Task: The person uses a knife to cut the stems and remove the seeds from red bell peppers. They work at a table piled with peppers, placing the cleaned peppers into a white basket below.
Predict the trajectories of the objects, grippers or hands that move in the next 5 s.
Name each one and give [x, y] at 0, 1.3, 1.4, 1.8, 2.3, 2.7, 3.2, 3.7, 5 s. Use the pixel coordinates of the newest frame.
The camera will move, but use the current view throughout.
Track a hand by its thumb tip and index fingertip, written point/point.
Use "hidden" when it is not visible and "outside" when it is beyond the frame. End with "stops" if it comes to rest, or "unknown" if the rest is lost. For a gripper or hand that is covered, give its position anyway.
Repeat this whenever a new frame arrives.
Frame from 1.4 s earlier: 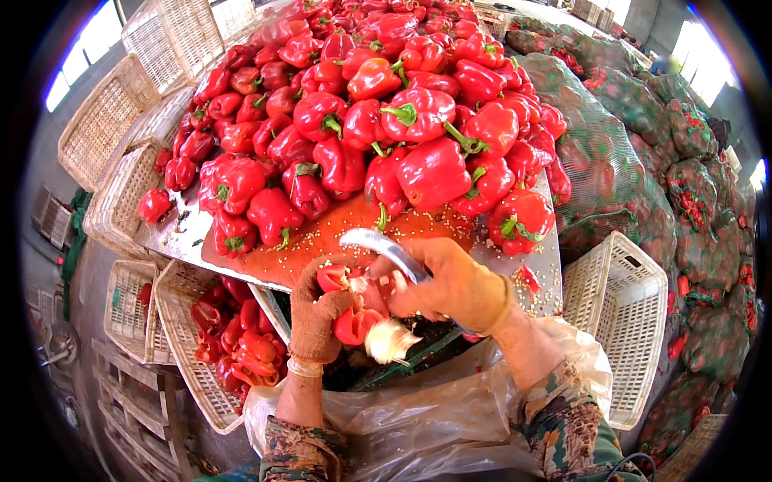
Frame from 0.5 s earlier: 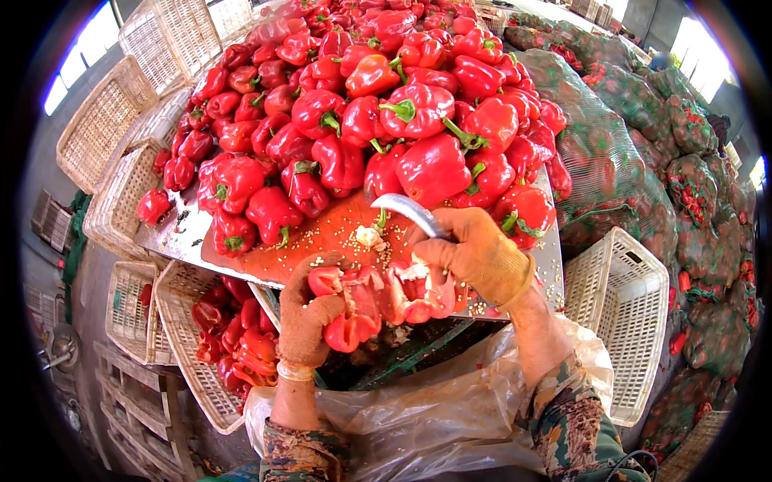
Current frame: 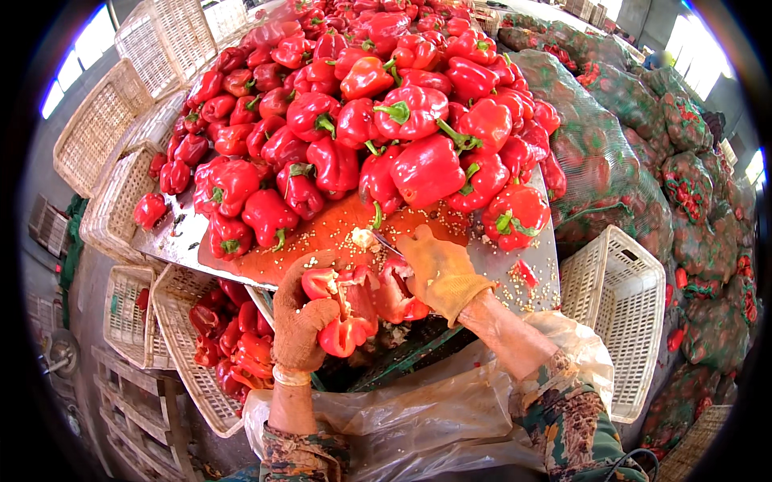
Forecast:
curved knife: [393, 248] [456, 217] [451, 222] [364, 276] [384, 249] [364, 271] [434, 239] [516, 199] [287, 173]
red pepper half: [341, 308] [335, 310] [333, 310] [343, 310] [346, 312] [345, 318] [332, 308] [227, 290] hidden
red pepper half: [402, 290] [416, 285] [416, 285] [439, 265] [439, 265] [439, 265] [410, 278] [446, 195] hidden
left hand: [327, 312]/[327, 261] [314, 317]/[319, 263] [311, 317]/[319, 261] [339, 315]/[327, 255] [337, 316]/[331, 260] [351, 322]/[333, 260] [316, 317]/[303, 254] [243, 297]/[219, 288] [288, 247]/[264, 233]
right hand: [412, 272]/[405, 252] [432, 248]/[441, 222] [432, 249]/[441, 224] [355, 304]/[359, 296] [360, 276]/[361, 277] [347, 298]/[349, 304] [421, 267]/[424, 245] [458, 215]/[463, 200] [272, 199]/[282, 183]

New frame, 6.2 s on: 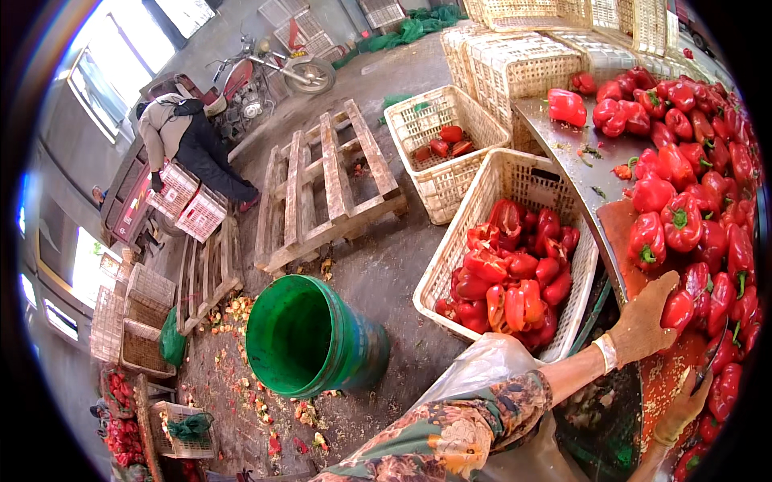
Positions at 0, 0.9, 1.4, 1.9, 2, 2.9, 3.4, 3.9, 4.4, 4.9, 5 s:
curved knife: [710, 359] [691, 336] [674, 356] [657, 389] [654, 395] [687, 346] [696, 362] [707, 373] [706, 353] [690, 344] [690, 347]
red bell pepper: [675, 310] [677, 328] [678, 314] [674, 324] [673, 329] [660, 352] [667, 360] [676, 354] [661, 375] [652, 381] [650, 382]
left hand: [669, 328]/[672, 278] [666, 333]/[674, 287] [663, 326]/[667, 279] [664, 329]/[666, 282] [659, 334]/[662, 288] [651, 354]/[665, 310] [662, 348]/[676, 314] [654, 341]/[661, 329] [648, 366]/[664, 330] [648, 352]/[656, 315] [647, 356]/[656, 320]
right hand: [700, 370]/[711, 356] [671, 360]/[690, 333] [662, 368]/[681, 338] [648, 402]/[668, 371] [646, 411]/[667, 380] [652, 367]/[673, 350] [671, 379]/[684, 350] [679, 376]/[697, 352] [672, 381]/[701, 346] [658, 369]/[680, 355] [657, 370]/[682, 356]

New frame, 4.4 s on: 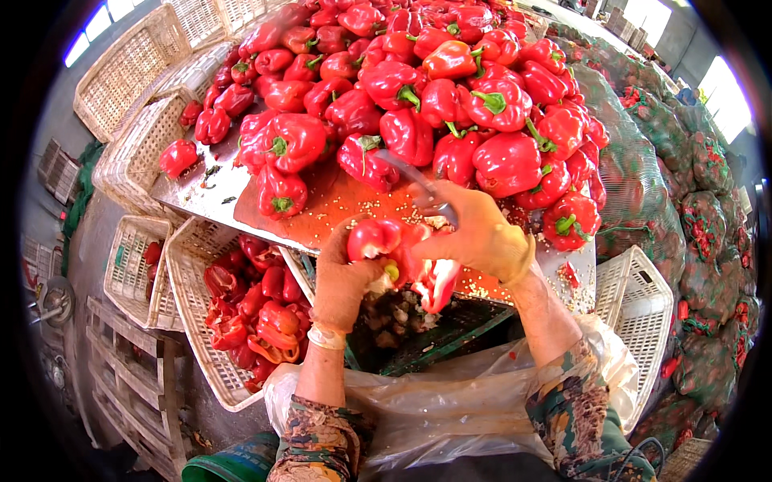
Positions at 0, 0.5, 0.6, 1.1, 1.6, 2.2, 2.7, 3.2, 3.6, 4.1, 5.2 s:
curved knife: [428, 188] [396, 208] [400, 208] [410, 205] [437, 210] [462, 190] [470, 185] [426, 223] [435, 202] [470, 165] [311, 94]
red bell pepper: [402, 258] [400, 271] [401, 273] [400, 272] [404, 279] [425, 268] [426, 256] [406, 276] [408, 283] [414, 268] hidden
left hand: [386, 264]/[370, 224] [373, 256]/[352, 223] [378, 258]/[358, 224] [392, 264]/[363, 219] [391, 264]/[367, 213] [392, 263]/[364, 212] [405, 261]/[389, 225] [398, 257]/[394, 248] [399, 264]/[392, 267] [375, 260]/[379, 246] [362, 254]/[357, 239]
right hand: [419, 247]/[417, 190] [390, 261]/[398, 225] [392, 260]/[402, 224] [392, 257]/[407, 223] [404, 263]/[419, 231] [423, 248]/[434, 214] [426, 242]/[446, 208] [405, 266]/[418, 237] [390, 270]/[411, 234] [433, 238]/[440, 202] [290, 132]/[311, 110]

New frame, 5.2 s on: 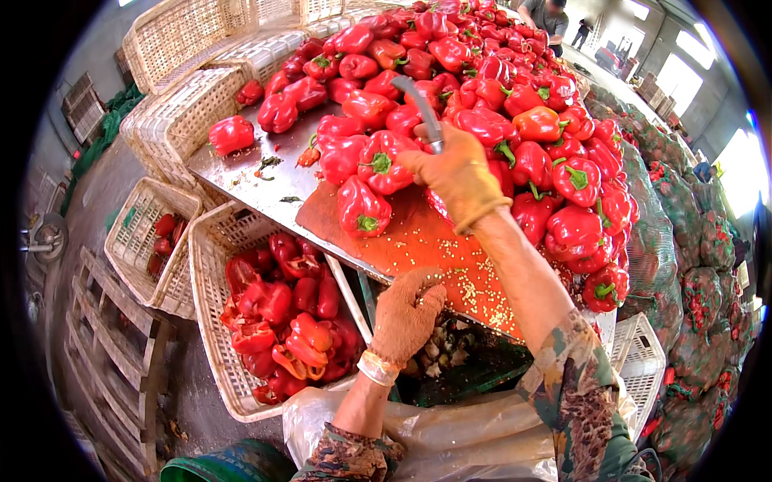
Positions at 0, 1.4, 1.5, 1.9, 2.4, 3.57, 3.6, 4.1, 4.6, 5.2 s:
curved knife: [428, 120] [462, 224] [460, 222] [450, 223] [462, 240] [469, 255] [470, 256] [486, 256] [541, 233] [500, 266]
large red bell pepper: [390, 161] [426, 239] [429, 240] [433, 246] [444, 259] [461, 259] [462, 260] [466, 257] [468, 257] [462, 263]
left hand: [440, 289]/[436, 273] [426, 244]/[394, 224] [427, 249]/[398, 224] [431, 268]/[412, 236] [442, 276]/[432, 245] [456, 280]/[457, 246] [458, 280]/[460, 246] [462, 285]/[460, 250] [458, 281]/[457, 250] [476, 277]/[445, 230]
right hand: [401, 152]/[419, 135] [461, 247]/[462, 232] [459, 244]/[463, 236] [469, 261]/[471, 256] [477, 280]/[478, 273] [482, 301]/[482, 290] [483, 301]/[484, 290] [492, 301]/[493, 290] [529, 270]/[535, 268] [504, 289]/[509, 288]

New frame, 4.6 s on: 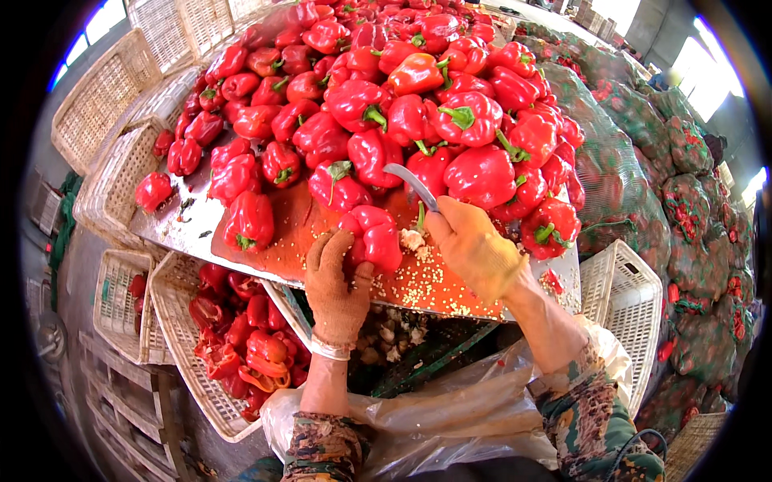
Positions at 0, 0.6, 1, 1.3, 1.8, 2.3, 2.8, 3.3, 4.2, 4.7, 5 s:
curved knife: [423, 194] [397, 240] [367, 246] [369, 255] [361, 249] [380, 267] [380, 271] [390, 256] [376, 215] [403, 198] [406, 198]
large red bell pepper: [370, 239] [362, 247] [355, 245] [359, 250] [348, 245] [353, 243] [350, 239] [354, 240] [355, 249] [360, 275] [352, 271]
left hand: [365, 266]/[347, 236] [374, 259]/[329, 220] [367, 264]/[321, 223] [369, 266]/[320, 228] [359, 256]/[316, 224] [356, 253]/[316, 217] [348, 238]/[313, 215] [347, 243]/[324, 215] [348, 248]/[328, 230] [352, 266]/[341, 233] [344, 273]/[333, 237]
right hand: [418, 239]/[429, 234] [407, 264]/[414, 261] [400, 281]/[395, 271] [399, 288]/[395, 278] [388, 282]/[387, 274] [405, 303]/[405, 298] [404, 303]/[406, 299] [416, 264]/[430, 259] [359, 258]/[380, 221] [372, 218]/[389, 216] [382, 216]/[394, 216]

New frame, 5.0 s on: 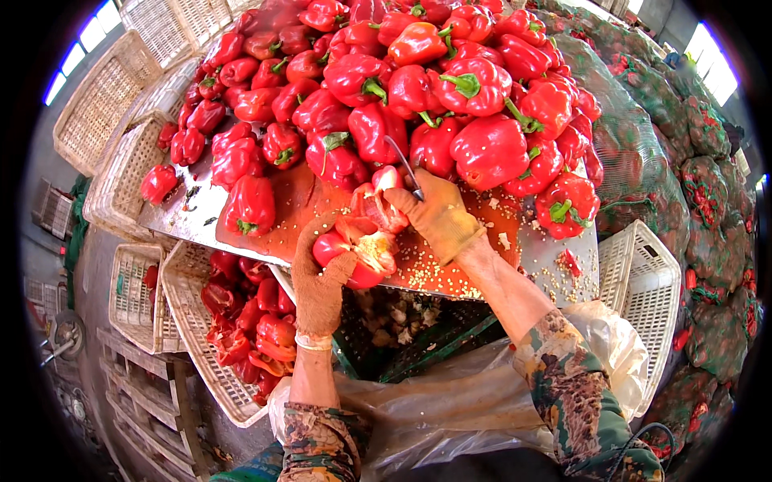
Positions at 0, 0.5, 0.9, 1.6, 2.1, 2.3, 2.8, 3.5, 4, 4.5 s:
curved knife: [410, 174] [377, 230] [347, 253] [376, 223] [427, 204] [452, 209] [419, 189] [341, 155] [390, 212] [442, 216]
large red bell pepper: [355, 253] [340, 265] [341, 273] [326, 271] [314, 275] [229, 275] hidden hidden hidden hidden
pepper core with stem: [375, 252] [347, 264] [350, 271] [346, 249] [381, 240] [414, 316] hidden hidden hidden hidden
red bell pepper with leaf: [337, 159] [337, 159] [337, 159] [337, 159] [337, 159] [337, 159] [337, 159] [335, 155] [336, 241] [340, 264]
left hand: [347, 255]/[334, 218] [361, 274]/[333, 237] [327, 260]/[338, 235] [302, 253]/[309, 238] [292, 261]/[295, 242] [242, 269]/[216, 254] [299, 263]/[286, 247] [312, 254]/[302, 244] [329, 256]/[306, 218] [338, 271]/[315, 228]
right hand: [384, 194]/[399, 193] [364, 277]/[358, 228] [356, 284]/[351, 253] [343, 261]/[349, 233] [392, 249]/[391, 237] [428, 255]/[424, 219] [407, 224]/[408, 209] [347, 178]/[360, 148] [368, 260]/[366, 218] [411, 265]/[428, 243]

